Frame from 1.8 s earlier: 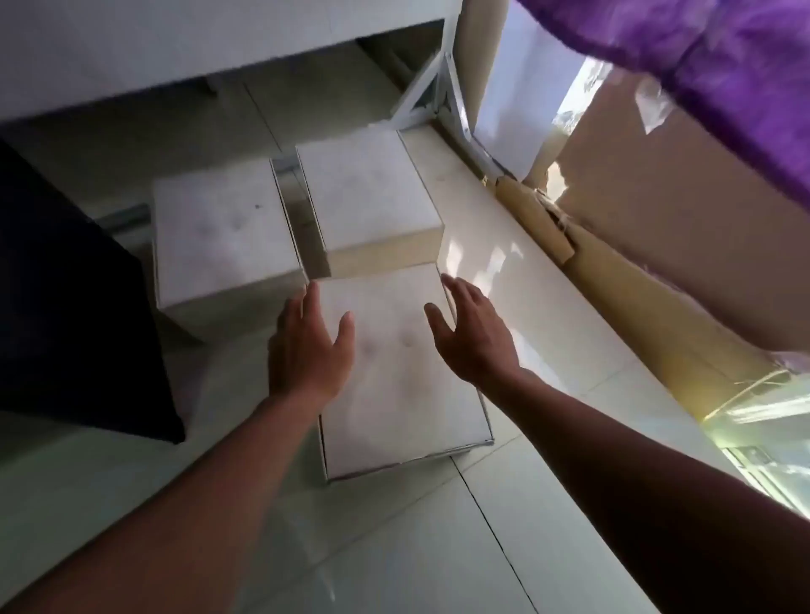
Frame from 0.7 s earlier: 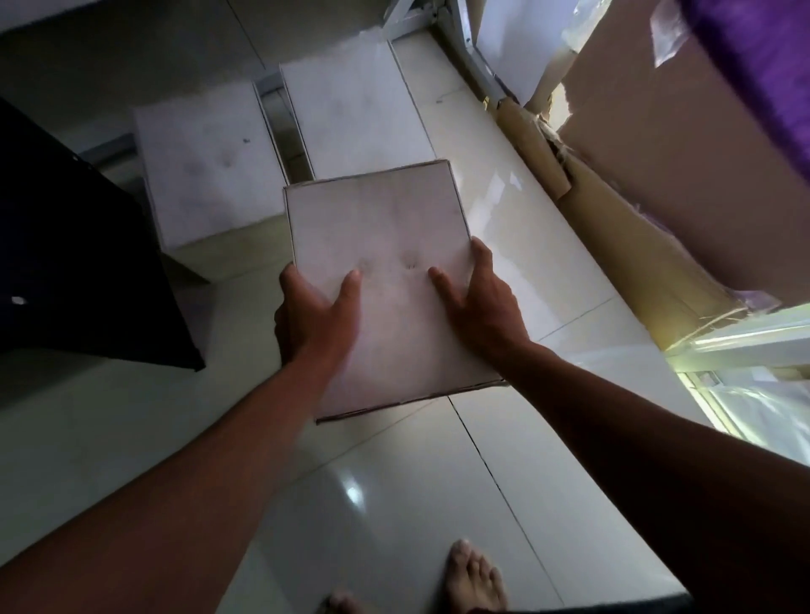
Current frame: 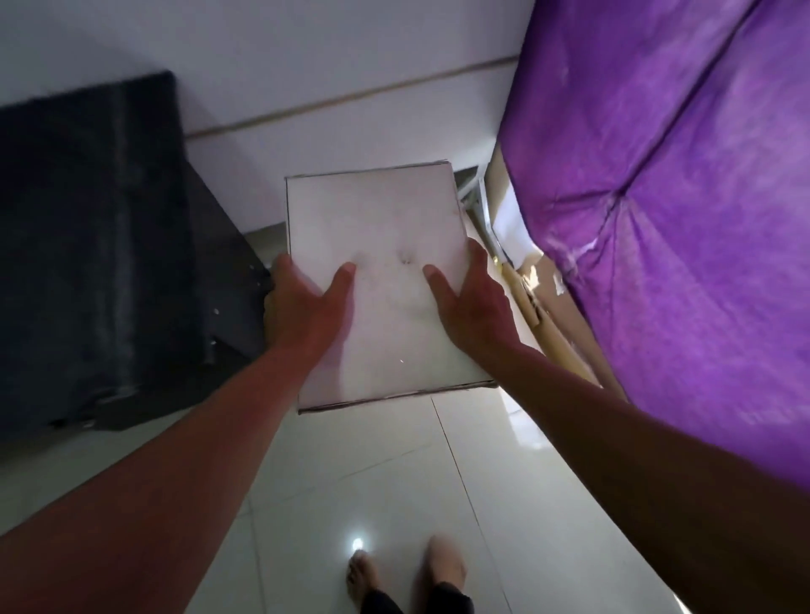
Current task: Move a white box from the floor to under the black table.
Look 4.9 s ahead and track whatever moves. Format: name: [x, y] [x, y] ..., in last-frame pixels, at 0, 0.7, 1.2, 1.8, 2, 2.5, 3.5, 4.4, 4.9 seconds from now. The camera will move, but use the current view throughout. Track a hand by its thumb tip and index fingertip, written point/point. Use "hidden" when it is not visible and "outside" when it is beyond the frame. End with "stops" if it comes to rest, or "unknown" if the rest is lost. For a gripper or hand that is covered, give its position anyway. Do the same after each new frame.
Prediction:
white cardboard box: [380, 284] outside outside outside outside outside outside outside outside
left hand: [348, 261]/[300, 265] outside outside outside outside outside outside outside outside
right hand: [432, 266]/[466, 240] outside/[123, 265] outside outside outside outside outside outside outside

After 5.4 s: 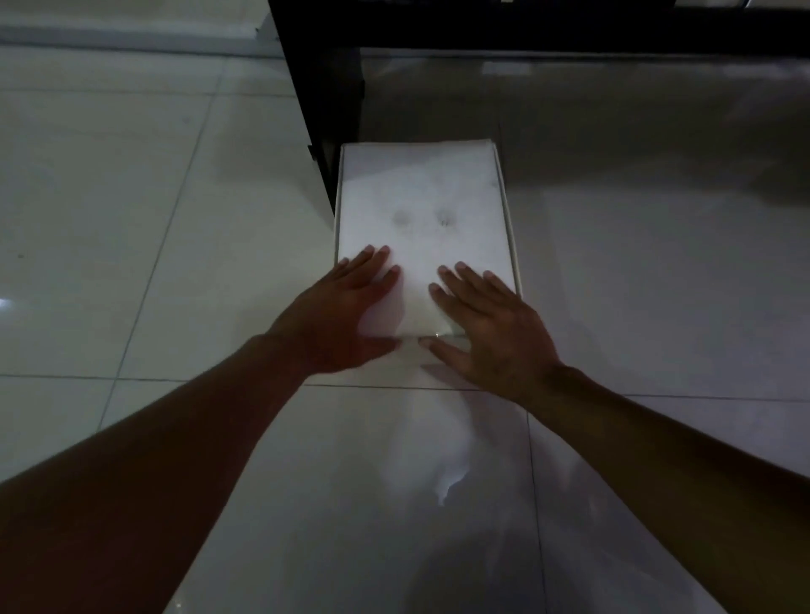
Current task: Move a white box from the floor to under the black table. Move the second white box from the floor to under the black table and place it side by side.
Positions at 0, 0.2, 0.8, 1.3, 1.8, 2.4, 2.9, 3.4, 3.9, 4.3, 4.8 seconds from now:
white cardboard box: [424, 243] [426, 209] [415, 151] [415, 138] [443, 94] [443, 94] [443, 94] [443, 94] hidden hidden hidden
left hand: [399, 343]/[395, 262] [395, 291]/[398, 238] [384, 215]/[386, 172] [384, 204]/[383, 159] [433, 163]/[424, 113] unknown
right hand: [429, 337]/[439, 284] [424, 287]/[438, 241] [413, 214]/[427, 172] [410, 199]/[424, 156] [488, 180]/[498, 136] unknown

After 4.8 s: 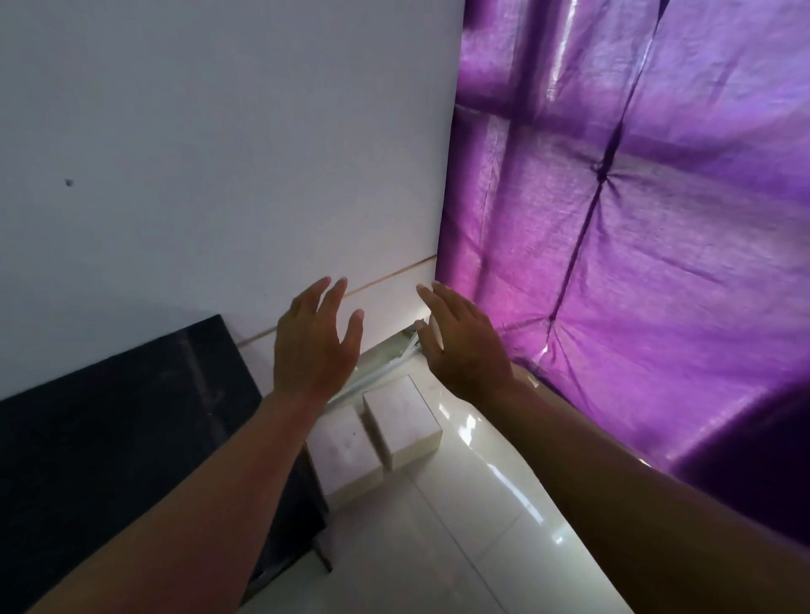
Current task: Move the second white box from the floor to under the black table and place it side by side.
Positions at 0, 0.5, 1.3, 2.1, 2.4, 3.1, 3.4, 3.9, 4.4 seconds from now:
white cardboard box: [402, 420] [402, 420] [402, 420] [400, 422] [401, 425] [421, 397] [425, 360] [407, 357] [297, 424]
left hand: [359, 313]/[341, 287] [403, 282]/[387, 268] [400, 368]/[388, 362] [391, 420]/[369, 417] [393, 422]/[371, 418] [410, 389]/[383, 385] [415, 350]/[381, 345] [394, 345]/[352, 342] [256, 428]/[200, 431]
right hand: [421, 326]/[425, 291] [449, 282]/[451, 261] [428, 363]/[428, 351] [412, 411]/[424, 397] [414, 413]/[424, 402] [439, 380]/[451, 370] [448, 342]/[460, 335] [438, 332]/[452, 318] [331, 380]/[354, 346]

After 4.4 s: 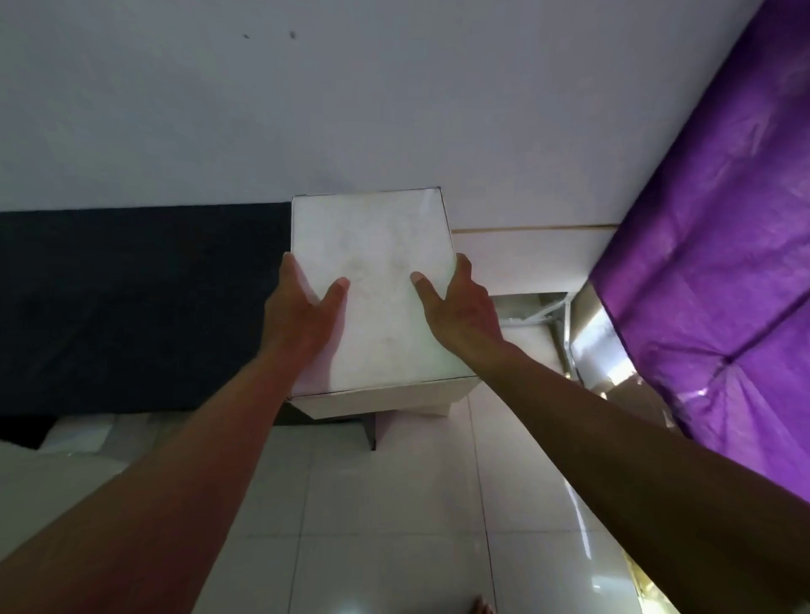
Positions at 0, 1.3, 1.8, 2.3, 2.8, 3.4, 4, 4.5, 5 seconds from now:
white cardboard box: [377, 296] outside outside outside outside [8, 523] [111, 492] [117, 492] [110, 491]
left hand: [340, 277]/[305, 260] outside outside outside outside outside [90, 489]/[82, 472] [101, 491]/[89, 470] [78, 542]/[96, 498]
right hand: [417, 270]/[457, 255] outside outside outside outside [23, 517]/[65, 503] [123, 489]/[148, 478] [126, 492]/[150, 474] [101, 539]/[117, 503]

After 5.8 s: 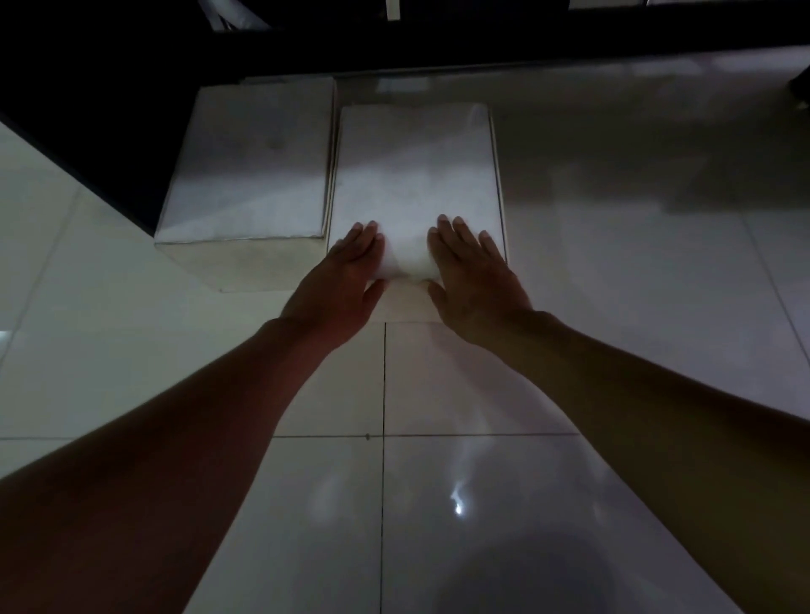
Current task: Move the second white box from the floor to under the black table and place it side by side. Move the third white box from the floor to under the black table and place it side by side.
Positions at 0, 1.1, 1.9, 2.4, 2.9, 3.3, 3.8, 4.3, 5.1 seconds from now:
white cardboard box: [415, 200] [410, 168] [462, 117] [462, 117] [462, 117] [462, 117] hidden hidden hidden
left hand: [379, 279]/[378, 233] [381, 244]/[373, 194] unknown
right hand: [430, 280]/[434, 226] [423, 241]/[431, 191] unknown

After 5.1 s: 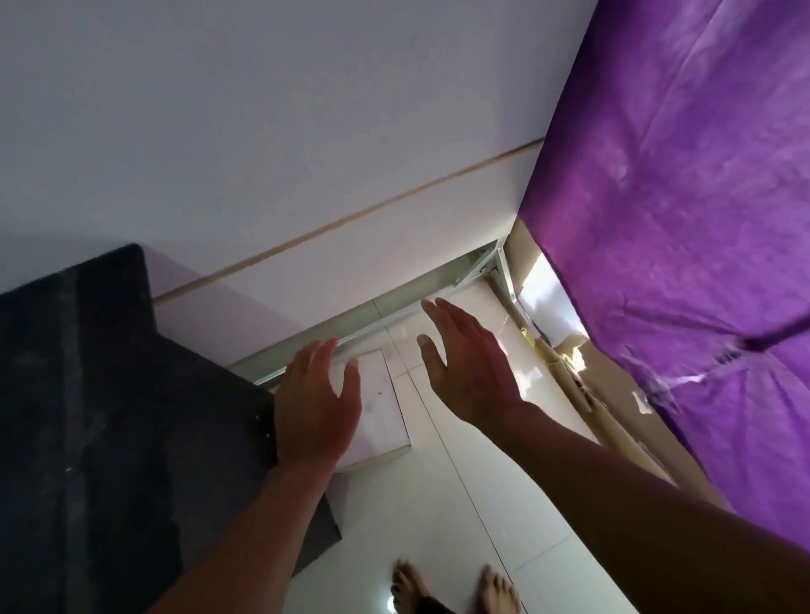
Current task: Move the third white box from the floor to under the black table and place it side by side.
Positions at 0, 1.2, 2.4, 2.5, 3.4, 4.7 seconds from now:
white cardboard box: [370, 408] [362, 410] [401, 410] [400, 413] outside hidden
left hand: [351, 363]/[336, 344] [340, 409]/[322, 413] [382, 408]/[351, 410] [379, 409]/[347, 409] unknown
right hand: [424, 336]/[426, 302] [380, 402]/[396, 379] [425, 404]/[440, 374] [428, 406]/[446, 372] outside/[222, 593] unknown

